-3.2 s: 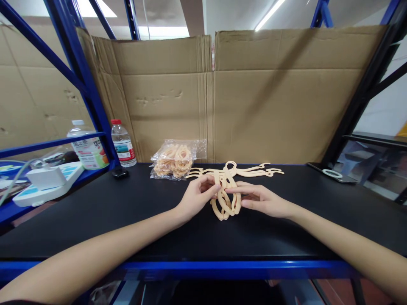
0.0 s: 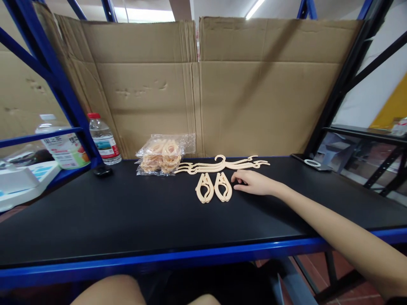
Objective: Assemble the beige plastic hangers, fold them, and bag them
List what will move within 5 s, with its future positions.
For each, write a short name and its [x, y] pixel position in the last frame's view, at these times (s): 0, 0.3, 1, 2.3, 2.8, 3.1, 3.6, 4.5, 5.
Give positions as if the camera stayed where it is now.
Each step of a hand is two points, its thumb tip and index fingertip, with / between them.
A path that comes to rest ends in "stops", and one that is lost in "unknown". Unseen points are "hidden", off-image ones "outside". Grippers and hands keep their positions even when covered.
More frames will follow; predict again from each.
beige plastic folding hanger: [221, 167] [221, 167] [221, 167] [242, 147] [218, 165] [217, 164] [213, 161] [215, 193] [218, 193]
right hand: [236, 187]/[234, 184] [235, 187]/[234, 184] [240, 173]/[236, 170] [253, 156]/[254, 156] [237, 174]/[234, 173] [243, 166]/[245, 167] [240, 168]/[237, 152] [222, 189]/[215, 182] [220, 188]/[212, 189]

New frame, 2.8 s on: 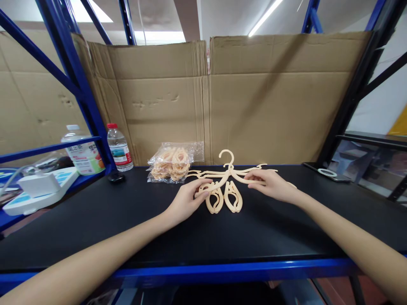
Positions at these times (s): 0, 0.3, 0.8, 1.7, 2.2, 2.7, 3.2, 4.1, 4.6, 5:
beige plastic folding hanger: [214, 200] [214, 200] [214, 200] [214, 200] [214, 200] [214, 200] [214, 197] [208, 193] stops
beige plastic folding hanger: [233, 197] [233, 197] [233, 197] [233, 197] [233, 197] [233, 197] [233, 197] [225, 193] stops
beige plastic folding hanger: [229, 173] [228, 172] [224, 169] [227, 203] [230, 203] [232, 203] [250, 193] [242, 194] stops
left hand: [210, 192]/[212, 180] [205, 185]/[207, 179] [204, 182]/[205, 176] [220, 193]/[216, 190] [223, 196]/[221, 193] [222, 197]/[220, 189] [218, 210]/[222, 197] [220, 221]/[225, 200] [195, 185]/[203, 183] [194, 192]/[204, 188]
right hand: [249, 183]/[245, 182] [255, 174]/[257, 176] [252, 177]/[248, 160] [235, 199]/[227, 191] [234, 198]/[225, 198] [235, 194]/[229, 194] [249, 186]/[245, 180] [244, 189]/[239, 185] [246, 186]/[241, 185] [246, 187]/[241, 185]

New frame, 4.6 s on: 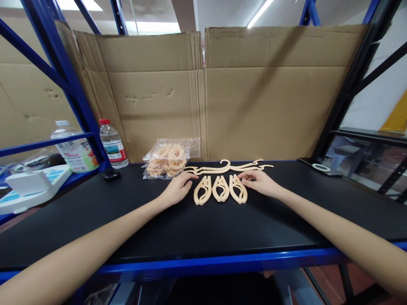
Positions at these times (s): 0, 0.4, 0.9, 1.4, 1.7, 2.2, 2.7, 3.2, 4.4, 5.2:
beige plastic folding hanger: [226, 169] [226, 169] [226, 169] [226, 169] [228, 168] [233, 167] [252, 143] [222, 167] [221, 171] [222, 200]
left hand: [191, 181]/[199, 179] [190, 188]/[200, 184] [192, 189]/[200, 184] [191, 188]/[199, 183] [191, 188]/[199, 183] [189, 185]/[197, 179] [198, 179]/[198, 172] [205, 191]/[207, 180] [195, 172]/[192, 173] [214, 189]/[211, 185]
right hand: [242, 182]/[237, 180] [242, 182]/[236, 181] [241, 182]/[235, 181] [253, 173]/[247, 170] [251, 174]/[245, 169] [254, 169]/[253, 170] [269, 154]/[266, 151] [246, 173]/[240, 173] [251, 168]/[248, 158] [230, 193]/[231, 183]

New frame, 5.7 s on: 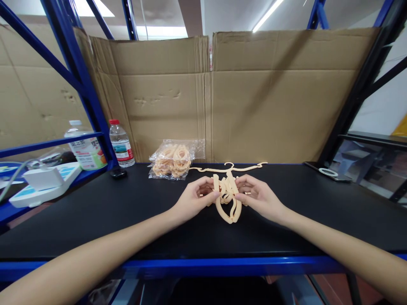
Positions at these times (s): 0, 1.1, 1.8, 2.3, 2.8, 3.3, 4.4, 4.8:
beige plastic folding hanger: [228, 202] [257, 186] [261, 192] stops
beige plastic folding hanger: [230, 169] [230, 169] [230, 169] [230, 169] [239, 168] [253, 144] [224, 166] [225, 167]
left hand: [222, 193]/[220, 188] [212, 187]/[212, 183] [209, 185]/[209, 183] [206, 184]/[207, 181] [204, 183]/[205, 181] [204, 180]/[202, 171] [207, 183]/[207, 177] [204, 178]/[201, 170]
right hand: [235, 197]/[235, 187] [255, 184]/[254, 175] [258, 182]/[258, 184] [257, 173]/[248, 167] [259, 172]/[257, 173] [274, 158]/[274, 157] [257, 173]/[248, 168] [252, 174]/[249, 167]

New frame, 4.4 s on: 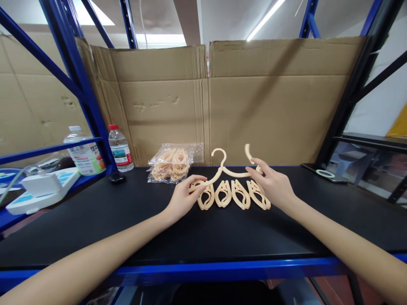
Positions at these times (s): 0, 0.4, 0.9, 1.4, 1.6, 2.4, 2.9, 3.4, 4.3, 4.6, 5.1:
beige plastic folding hanger: [206, 197] [206, 197] [206, 197] [206, 197] [206, 197] [206, 197] [206, 197] [206, 197] [209, 172] stops
beige plastic folding hanger: [223, 194] [223, 194] [223, 194] [223, 194] [223, 194] [223, 194] [223, 194] [223, 194] [222, 171] stops
beige plastic folding hanger: [240, 195] [240, 195] [240, 195] [240, 195] [240, 195] [240, 195] [240, 195] [241, 195] [235, 171] stops
beige plastic folding hanger: [258, 197] [258, 197] [258, 197] [258, 197] [258, 197] [258, 197] [258, 197] [258, 195] [248, 172] stops
beige plastic folding hanger: [222, 169] [223, 171] [226, 200] [223, 197] [224, 200] [222, 208] [187, 194] [190, 198] [195, 172] [195, 170] [196, 174]
left hand: [206, 186]/[206, 181] [203, 181]/[200, 173] [212, 186]/[207, 184] [219, 196]/[215, 190] [221, 198]/[220, 190] [222, 197]/[220, 195] [190, 183]/[186, 187] [197, 194]/[194, 186] [221, 189]/[217, 176] [216, 188]/[218, 177] [193, 170]/[201, 161]
right hand: [255, 176]/[246, 171] [250, 177]/[247, 170] [249, 177]/[253, 174] [239, 203]/[226, 194] [238, 212]/[223, 200] [236, 220]/[224, 216] [253, 179]/[240, 176] [250, 198]/[241, 188] [227, 186]/[225, 175] [231, 184]/[227, 174] [230, 190]/[227, 193]

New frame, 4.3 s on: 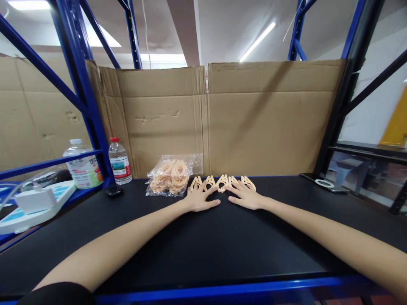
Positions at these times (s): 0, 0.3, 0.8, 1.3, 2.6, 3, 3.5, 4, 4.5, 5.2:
beige plastic folding hanger: [248, 184] [247, 183] [246, 183] [246, 183] [247, 185] [251, 186] [268, 198] [257, 245] [249, 244] [243, 217]
clear plastic bag: [182, 163] [182, 163] [183, 164] [197, 169] [236, 217] [240, 220] [239, 221] [236, 217] [234, 217] [233, 215]
left hand: [222, 202]/[217, 188] [216, 201]/[218, 189] [193, 182]/[201, 173] [196, 183]/[201, 185] [224, 236]/[233, 211] [227, 240]/[238, 214] [227, 241]/[236, 238] [226, 241]/[238, 236] stops
right hand: [228, 198]/[225, 187] [231, 197]/[228, 186] [231, 203]/[228, 206] [237, 191]/[233, 197] [252, 185]/[240, 179] [258, 186]/[247, 184] [283, 199]/[274, 198] [304, 267]/[276, 251] [275, 269]/[250, 253] [245, 238]/[240, 237]

